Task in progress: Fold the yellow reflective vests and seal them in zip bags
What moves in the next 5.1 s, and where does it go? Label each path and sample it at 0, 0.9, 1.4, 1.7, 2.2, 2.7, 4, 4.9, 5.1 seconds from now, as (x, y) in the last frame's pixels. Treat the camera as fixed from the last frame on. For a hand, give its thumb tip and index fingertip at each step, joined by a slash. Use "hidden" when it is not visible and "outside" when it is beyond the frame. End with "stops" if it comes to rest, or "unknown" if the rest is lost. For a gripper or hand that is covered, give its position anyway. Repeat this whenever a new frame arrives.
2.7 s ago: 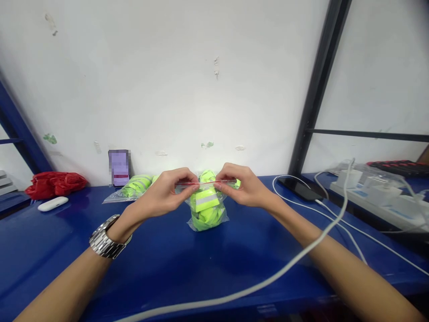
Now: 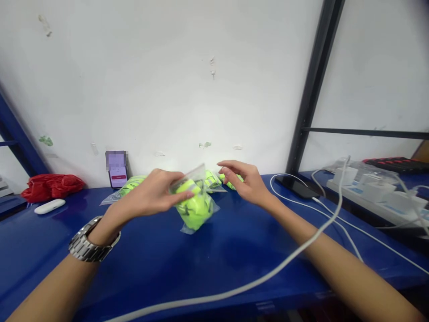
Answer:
zip bag with folded yellow vest: (195, 203) (186, 181) stops
yellow reflective vest with black buckle: (212, 181) (212, 185) (212, 186) (210, 189) (211, 189) (210, 190) (210, 190) (209, 198) (209, 197)
clear zip bag: (214, 183) (211, 189) (212, 188) (209, 191) (209, 191) (209, 192) (208, 192) (208, 204) (206, 200)
left hand: (194, 193)/(178, 195) (192, 199)/(196, 190) (204, 200)/(200, 206) (209, 202)/(204, 215) (205, 202)/(205, 214) (209, 207)/(209, 220) (203, 208)/(202, 220) (193, 199)/(197, 198) (188, 191)/(191, 188)
right hand: (224, 172)/(218, 168) (223, 204)/(224, 200) (214, 198)/(220, 201) (209, 208)/(217, 213) (209, 209)/(210, 210) (211, 206)/(214, 212) (208, 211)/(208, 211) (226, 182)/(226, 184) (222, 182)/(219, 192)

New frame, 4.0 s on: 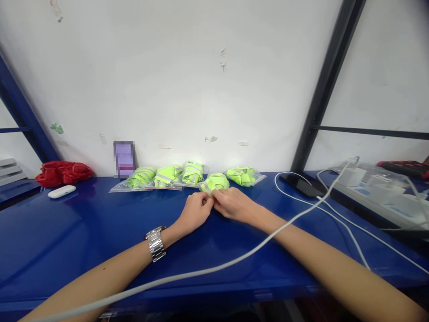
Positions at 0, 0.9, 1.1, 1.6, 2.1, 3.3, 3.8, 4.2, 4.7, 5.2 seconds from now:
yellow reflective vest with black buckle: (217, 182) (216, 190) (216, 189) (215, 187) (218, 187) (217, 189) (213, 188) (208, 214) (201, 230) (203, 224)
clear zip bag: (215, 184) (214, 196) (212, 192) (211, 189) (218, 187) (218, 188) (228, 181) (240, 180) (227, 199) (215, 180)
left hand: (210, 199)/(208, 210) (200, 190)/(203, 189) (195, 182)/(198, 180) (190, 178)/(182, 186) (208, 188)/(208, 181) (211, 193)/(209, 183) (207, 191)/(202, 179) (196, 202)/(199, 183) (185, 214)/(198, 192) (190, 210)/(200, 191)
right hand: (214, 202)/(215, 203) (233, 175)/(232, 178) (229, 176)/(225, 185) (228, 171)/(233, 184) (236, 168)/(245, 180) (236, 167)/(237, 176) (248, 163)/(246, 168) (264, 152)/(257, 156) (225, 205)/(226, 196) (217, 183)/(221, 175)

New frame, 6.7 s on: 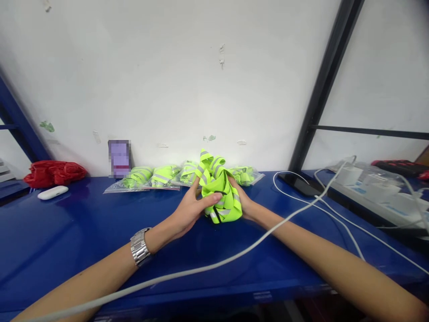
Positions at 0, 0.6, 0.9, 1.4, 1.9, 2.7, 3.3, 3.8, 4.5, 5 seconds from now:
yellow reflective vest with black buckle: (219, 191) (216, 184) (218, 188) (221, 188) (218, 173) (216, 177) stops
left hand: (220, 194)/(210, 173) (214, 213)/(214, 194) (201, 195)/(203, 189) (211, 215)/(211, 201) (202, 212)/(206, 207) (206, 207)/(208, 194) (204, 208)/(205, 199) (206, 205)/(205, 196) (200, 204)/(204, 183) (198, 193)/(194, 172)

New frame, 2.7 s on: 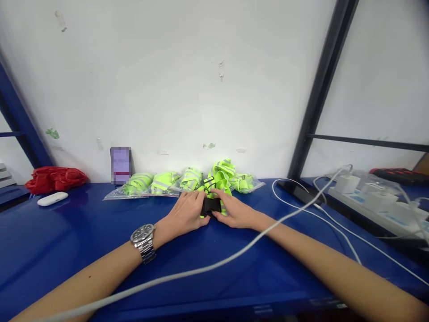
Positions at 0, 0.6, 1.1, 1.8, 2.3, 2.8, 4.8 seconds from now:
left hand: (206, 216)/(207, 202) (203, 216)/(204, 208) (205, 214)/(204, 205) (199, 213)/(203, 192) (198, 202)/(194, 181) (202, 208)/(202, 185) unknown
right hand: (214, 217)/(207, 193) (211, 214)/(211, 206) (213, 212)/(214, 205) (215, 213)/(212, 192) (227, 201)/(224, 182) (223, 206)/(220, 186) (224, 199)/(224, 186)

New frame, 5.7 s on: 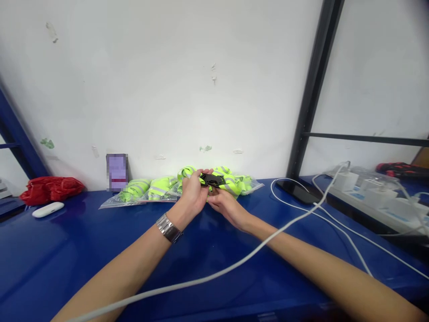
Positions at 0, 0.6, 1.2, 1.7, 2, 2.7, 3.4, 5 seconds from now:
yellow reflective vest with black buckle: (214, 182) (212, 187) (216, 198) (216, 201) (216, 202) (218, 201) (217, 198) (218, 211)
left hand: (205, 173)/(202, 171) (201, 205)/(203, 204) (209, 231)/(202, 227) (211, 238)/(211, 227) (214, 234)/(215, 216) unknown
right hand: (209, 198)/(201, 190) (221, 199)/(221, 200) (219, 220)/(222, 225) (212, 237)/(216, 237) (202, 264)/(201, 247) (200, 273)/(199, 238) (207, 241)/(190, 220) (219, 244)/(204, 233)

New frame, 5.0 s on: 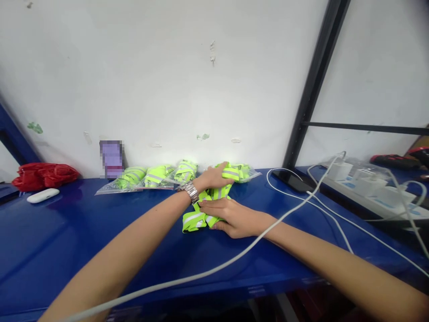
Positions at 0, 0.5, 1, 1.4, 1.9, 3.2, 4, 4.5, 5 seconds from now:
yellow reflective vest with black buckle: (213, 196) (197, 193) (198, 193) (200, 190) (201, 193) (203, 196) (204, 192) (205, 196) (203, 199)
left hand: (234, 180)/(227, 165) (182, 163)/(182, 160) (188, 169)/(196, 164) (198, 211)/(208, 205) (191, 228)/(195, 219) (192, 202)/(190, 204) (194, 221)/(197, 215) (197, 207)/(192, 217) (198, 200)/(184, 213)
right hand: (213, 226)/(199, 215) (213, 225)/(195, 218) (213, 222)/(195, 218) (211, 224)/(196, 216) (210, 225)/(198, 209) (201, 231)/(208, 212) (209, 218)/(208, 216) (212, 201)/(216, 214) (206, 199)/(219, 202)

